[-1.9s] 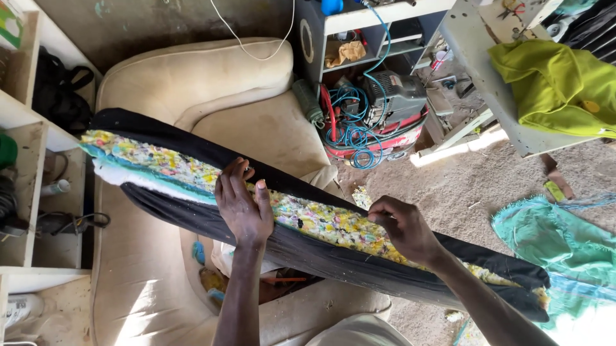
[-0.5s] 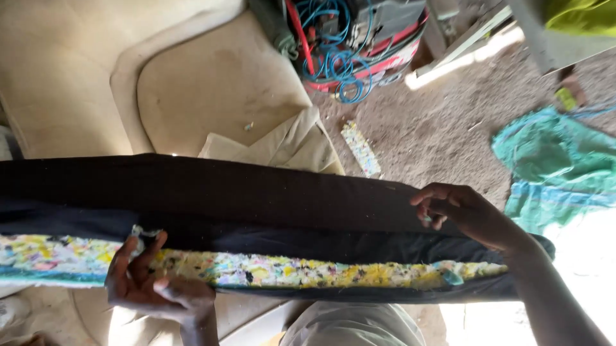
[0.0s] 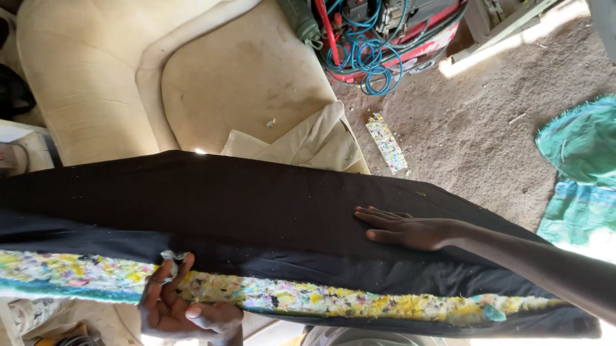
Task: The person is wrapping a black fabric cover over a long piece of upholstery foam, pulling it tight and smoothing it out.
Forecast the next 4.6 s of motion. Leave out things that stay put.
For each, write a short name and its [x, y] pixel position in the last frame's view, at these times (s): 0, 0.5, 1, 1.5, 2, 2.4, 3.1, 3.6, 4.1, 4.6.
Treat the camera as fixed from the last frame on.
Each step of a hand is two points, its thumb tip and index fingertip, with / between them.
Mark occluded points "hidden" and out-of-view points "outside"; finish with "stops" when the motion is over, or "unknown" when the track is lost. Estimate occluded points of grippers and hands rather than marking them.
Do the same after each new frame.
black fabric cover: [269, 231] [263, 237] [237, 277] [194, 309] outside [120, 322] [228, 278] [252, 341] outside outside
long multicolored upholstery foam: [265, 293] [260, 298] [238, 311] [210, 336] outside [136, 343] [227, 302] [243, 307] [242, 327] [245, 336]
left hand: [191, 308]/[156, 285] [186, 315]/[155, 287] [190, 312]/[153, 274] [168, 340]/[105, 333] outside outside/[106, 325] outside [196, 333]/[188, 315] [194, 338]/outside outside
right hand: [369, 234]/[354, 211] [294, 231]/[277, 211] [323, 309]/[279, 262] [223, 318]/[169, 271] outside outside [296, 319]/[277, 302] [282, 324]/[282, 307] outside outside

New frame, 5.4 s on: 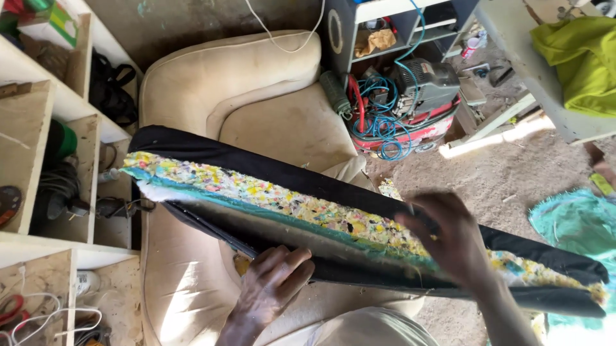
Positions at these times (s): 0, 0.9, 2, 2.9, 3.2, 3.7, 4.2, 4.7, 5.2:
black fabric cover: [337, 273] [346, 245] [348, 240] [327, 227] [329, 233] [331, 231] [334, 226] [338, 203] [342, 197]
long multicolored upholstery foam: [342, 221] [347, 233] [350, 231] [329, 220] [332, 223] [334, 223] [336, 217] [340, 193] [343, 187]
left hand: [301, 259]/[305, 267] [330, 227]/[312, 229] [332, 226]/[317, 209] [408, 239]/[396, 208] [413, 238]/[398, 212] [409, 237]/[396, 213] [405, 228]/[392, 214] [406, 200]/[393, 189] [404, 201]/[393, 191]
right hand: [398, 232]/[400, 203] [374, 226]/[362, 214] [394, 237]/[402, 238] [445, 238]/[441, 238] [476, 276]/[480, 277] [486, 284]/[489, 290] [481, 236]/[479, 239] [446, 202]/[446, 199] [398, 190]/[408, 155]

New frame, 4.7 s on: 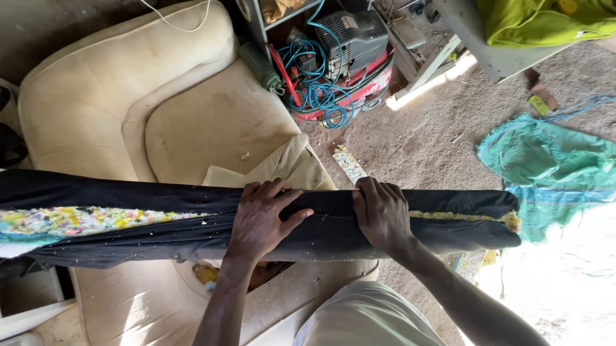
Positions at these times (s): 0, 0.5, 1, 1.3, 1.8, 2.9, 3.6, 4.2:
black fabric cover: [241, 229] [237, 226] [232, 226] [233, 229] [239, 234] [249, 214] [266, 219] [264, 217]
long multicolored upholstery foam: [241, 216] [237, 214] [232, 214] [234, 215] [236, 219] [249, 196] [269, 204] [267, 204]
left hand: [311, 209]/[301, 196] [311, 209]/[302, 197] [307, 208]/[297, 195] [310, 209]/[300, 196] [310, 214]/[302, 198] [349, 201]/[339, 192] [380, 207]/[365, 205] [385, 209]/[372, 186]
right hand: [359, 196]/[359, 193] [292, 208]/[301, 162] [383, 201]/[386, 200] [396, 235]/[403, 227] [402, 214]/[415, 209] [354, 193]/[365, 193] [450, 226]/[463, 223] [463, 210]/[480, 206]

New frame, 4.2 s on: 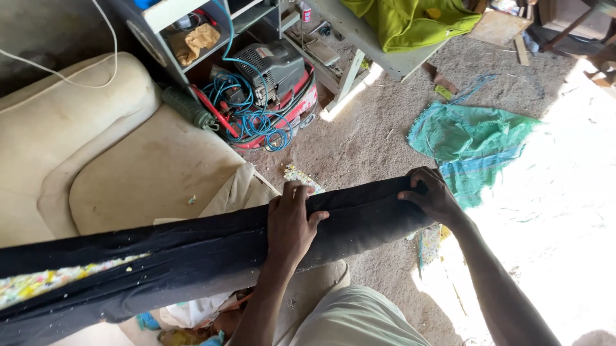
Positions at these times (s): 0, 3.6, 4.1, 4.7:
black fabric cover: [217, 255] [133, 275] [110, 320] [108, 324]
long multicolored upholstery foam: [217, 240] [118, 262] [94, 301] [94, 305]
left hand: [329, 212]/[312, 195] outside outside outside

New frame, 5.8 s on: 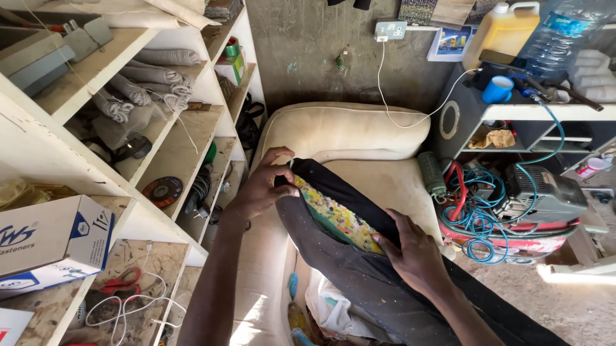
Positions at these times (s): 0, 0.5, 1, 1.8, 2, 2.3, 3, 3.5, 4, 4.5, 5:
black fabric cover: [457, 303] [446, 294] [440, 294] [444, 304] [438, 311] [428, 306] [442, 310] [432, 297] [439, 300] [450, 298] [470, 313]
long multicolored upholstery foam: [457, 293] [447, 286] [439, 287] [443, 297] [437, 304] [427, 298] [442, 302] [432, 289] [438, 289] [448, 287] [466, 304]
left hand: [300, 194]/[293, 191] [297, 177]/[288, 174] [321, 225]/[331, 219] [346, 221]/[340, 225] [344, 221]/[332, 220] [339, 225]/[326, 221] [348, 208]/[337, 207] [345, 206]/[335, 204] [339, 205]/[331, 205] [345, 205]/[336, 206] [349, 210]/[345, 198]
right hand: [378, 236]/[387, 210] [379, 240]/[378, 241] [353, 260]/[360, 260] [372, 235]/[368, 217] [359, 236]/[362, 220] [345, 243]/[358, 223] [347, 222]/[362, 186] [359, 281]/[357, 230] [382, 294]/[386, 235] [435, 331]/[445, 270] [492, 329]/[504, 288]

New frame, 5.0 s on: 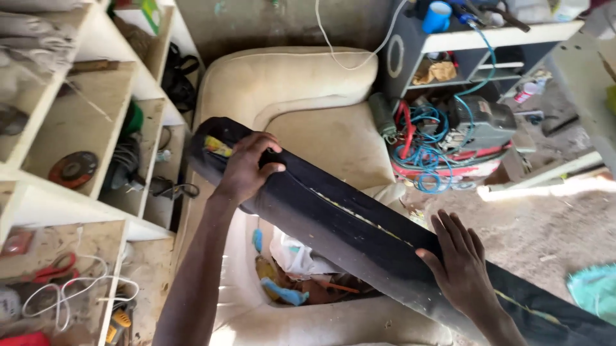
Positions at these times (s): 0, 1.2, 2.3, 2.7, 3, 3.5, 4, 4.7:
black fabric cover: [395, 245] [361, 242] [414, 268] stops
long multicolored upholstery foam: [395, 237] [363, 224] [400, 254] stops
left hand: [283, 163]/[278, 152] [198, 168]/[185, 157] [252, 289]/[276, 240] [291, 301]/[304, 246] [289, 306]/[311, 246] [324, 307]/[329, 250] [298, 282]/[302, 257] [377, 300]/[370, 272]
right hand: [420, 254]/[431, 217] [324, 221]/[333, 183] [346, 232]/[342, 222] [342, 257]/[336, 250] [347, 255]/[338, 250] [361, 263]/[361, 266] [415, 237]/[411, 223] [449, 297]/[468, 243]

